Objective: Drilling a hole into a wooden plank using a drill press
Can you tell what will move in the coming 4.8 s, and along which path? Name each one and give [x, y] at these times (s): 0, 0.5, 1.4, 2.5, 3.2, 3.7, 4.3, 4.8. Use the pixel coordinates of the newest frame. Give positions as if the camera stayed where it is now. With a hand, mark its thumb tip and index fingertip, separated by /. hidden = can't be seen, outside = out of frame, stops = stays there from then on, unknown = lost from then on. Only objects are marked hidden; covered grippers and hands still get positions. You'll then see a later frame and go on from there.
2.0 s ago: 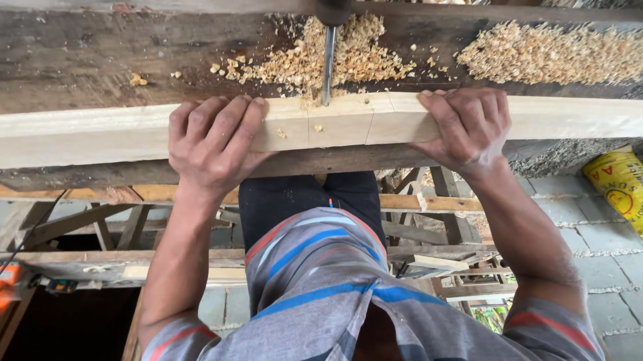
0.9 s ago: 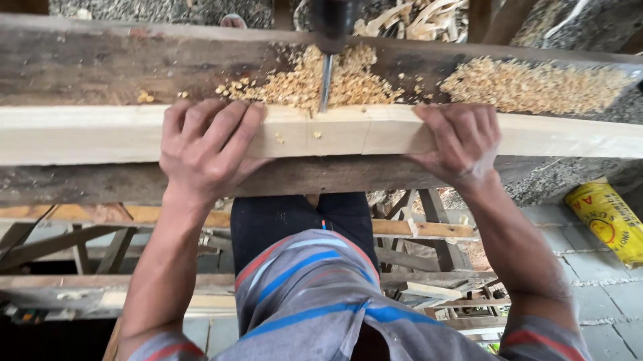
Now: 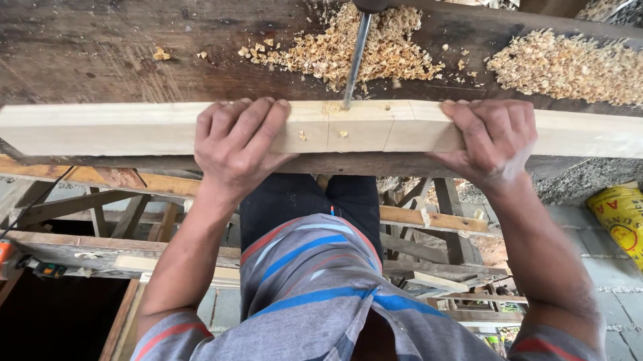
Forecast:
long pale wooden plank: [359, 127] [363, 115] [365, 109] [368, 110] [376, 106] [382, 99] [376, 113] [351, 151]
left hand: [275, 116]/[285, 107] [289, 105]/[287, 91] [289, 95]/[287, 81] [306, 122]/[282, 83] [312, 124]/[291, 78] [301, 73]/[300, 62] [310, 118]/[297, 85] [334, 161]/[340, 144]
right hand: [421, 151]/[452, 105] [430, 145]/[456, 95] [432, 142]/[461, 91] [441, 135]/[463, 92] [450, 130]/[473, 90] [451, 134]/[482, 80] [442, 132]/[470, 94] [405, 159]/[425, 133]

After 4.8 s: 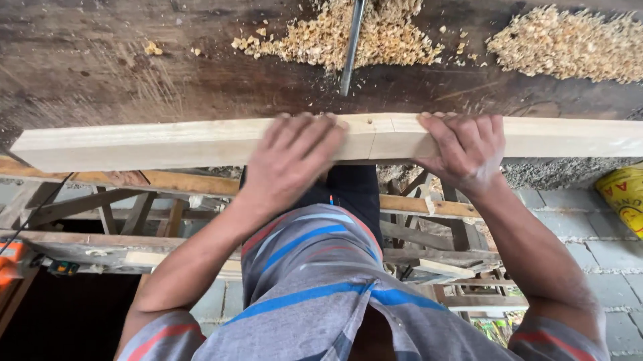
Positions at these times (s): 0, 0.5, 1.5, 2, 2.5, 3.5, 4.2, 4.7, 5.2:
long pale wooden plank: [352, 137] [334, 120] [326, 106] [326, 104] [328, 97] [328, 87] [327, 109] [322, 105] [323, 88]
left hand: [335, 148]/[340, 130] [268, 129]/[245, 96] [256, 119]/[232, 81] [257, 113]/[231, 77] [259, 107]/[231, 69] [256, 96]/[225, 55] [262, 136]/[238, 88] [257, 123]/[233, 85] [247, 89]/[226, 54]
right hand: [407, 144]/[427, 117] [397, 138]/[422, 103] [395, 125]/[420, 87] [390, 123]/[420, 81] [396, 111]/[423, 76] [400, 103]/[429, 65] [396, 113]/[423, 81] [394, 117]/[417, 82] [392, 117]/[423, 70]

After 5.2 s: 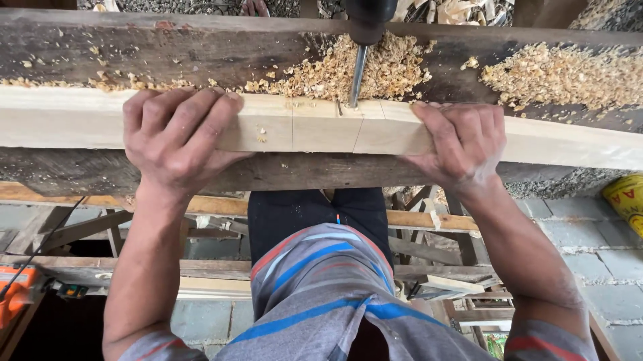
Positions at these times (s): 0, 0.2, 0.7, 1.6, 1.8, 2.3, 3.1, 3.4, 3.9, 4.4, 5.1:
long pale wooden plank: [325, 126] [324, 132] [331, 126] [334, 167] [337, 162] [338, 149] [334, 143] [334, 137] [335, 132] [337, 121] [336, 139]
left hand: [254, 133]/[234, 100] [264, 156]/[233, 110] [251, 128]/[241, 106] [424, 226]/[432, 201] [331, 189]/[323, 171] [251, 134]/[256, 131] [247, 131]/[249, 125] [240, 120]/[247, 119] [239, 116]/[246, 112] [238, 101]/[243, 98] [275, 158]/[242, 121]
right hand: [393, 149]/[420, 104] [408, 130]/[420, 108] [403, 146]/[427, 95] [420, 152]/[414, 143] [404, 184]/[417, 140] [403, 172]/[422, 128] [403, 165]/[420, 122] [403, 159]/[424, 116] [407, 155]/[426, 108] [411, 148]/[434, 97] [412, 149]/[433, 115]

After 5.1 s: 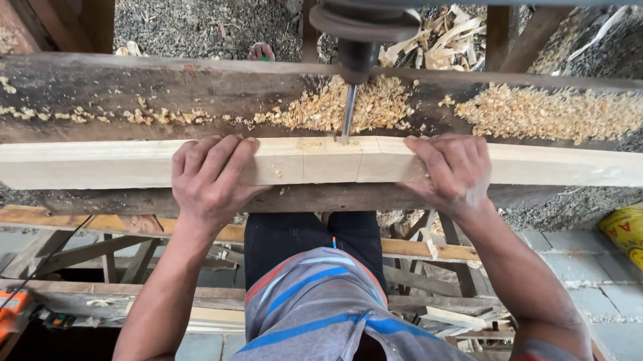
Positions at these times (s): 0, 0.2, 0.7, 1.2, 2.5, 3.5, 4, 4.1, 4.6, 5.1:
long pale wooden plank: [332, 160] [327, 174] [324, 163] [325, 153] [325, 162] [328, 160] [322, 157] stops
left hand: [279, 175]/[252, 143] [275, 192]/[252, 160] [276, 175]/[248, 148] [275, 167]/[247, 133] [282, 174]/[247, 147] [260, 161]/[255, 149] [260, 160]/[247, 146] [259, 154]/[244, 139] [260, 154]/[246, 137] [274, 167]/[249, 136]
right hand: [397, 169]/[414, 141] [390, 184]/[405, 155] [388, 168]/[403, 143] [387, 164]/[407, 132] [385, 165]/[408, 134] [392, 176]/[407, 133] [385, 172]/[403, 133] [387, 176]/[406, 131] [387, 176]/[405, 129] [393, 176]/[412, 130]

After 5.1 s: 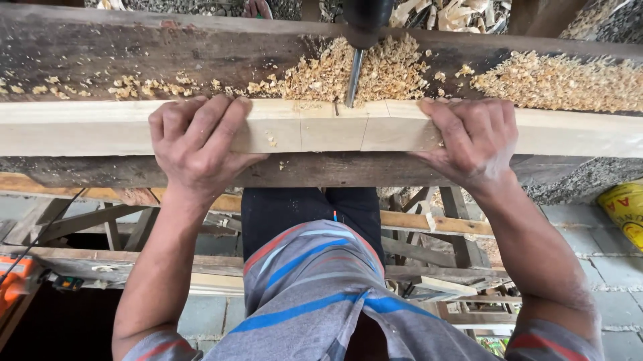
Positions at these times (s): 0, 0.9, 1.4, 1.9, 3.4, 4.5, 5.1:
long pale wooden plank: [333, 126] [340, 128] [339, 126] [331, 129] [343, 170] [361, 150] [359, 144]
left hand: [275, 141]/[246, 103] [243, 112]/[253, 103] [271, 156]/[244, 96] [261, 157]/[229, 102] [356, 196]/[325, 158] [291, 155]/[285, 136] [283, 144]/[285, 128]
right hand: [408, 152]/[432, 99] [410, 155]/[434, 102] [420, 149]/[438, 104] [409, 147]/[428, 106] [407, 172]/[417, 151] [427, 165]/[447, 130] [420, 160]/[445, 126]

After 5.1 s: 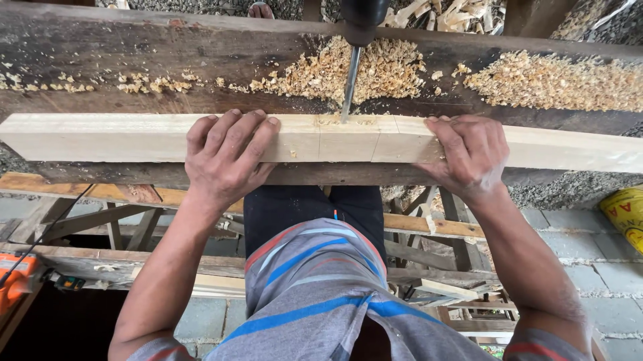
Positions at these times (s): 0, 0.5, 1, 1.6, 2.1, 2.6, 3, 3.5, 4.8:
long pale wooden plank: [348, 138] [349, 132] [349, 127] [350, 122] [348, 138] [346, 149] [353, 136] [358, 127] [353, 128]
left hand: [274, 137]/[275, 122] [271, 131]/[268, 113] [270, 122]/[265, 106] [276, 115]/[265, 98] [283, 147]/[270, 124] [283, 152]/[275, 140] [278, 141]/[279, 122] [281, 127]/[282, 102] [273, 133]/[274, 112]
right hand: [407, 154]/[431, 122] [411, 152]/[437, 115] [415, 149]/[441, 108] [411, 140]/[442, 103] [411, 152]/[434, 119] [414, 164]/[432, 130] [417, 160]/[440, 117] [421, 160]/[447, 114] [417, 152]/[442, 106]

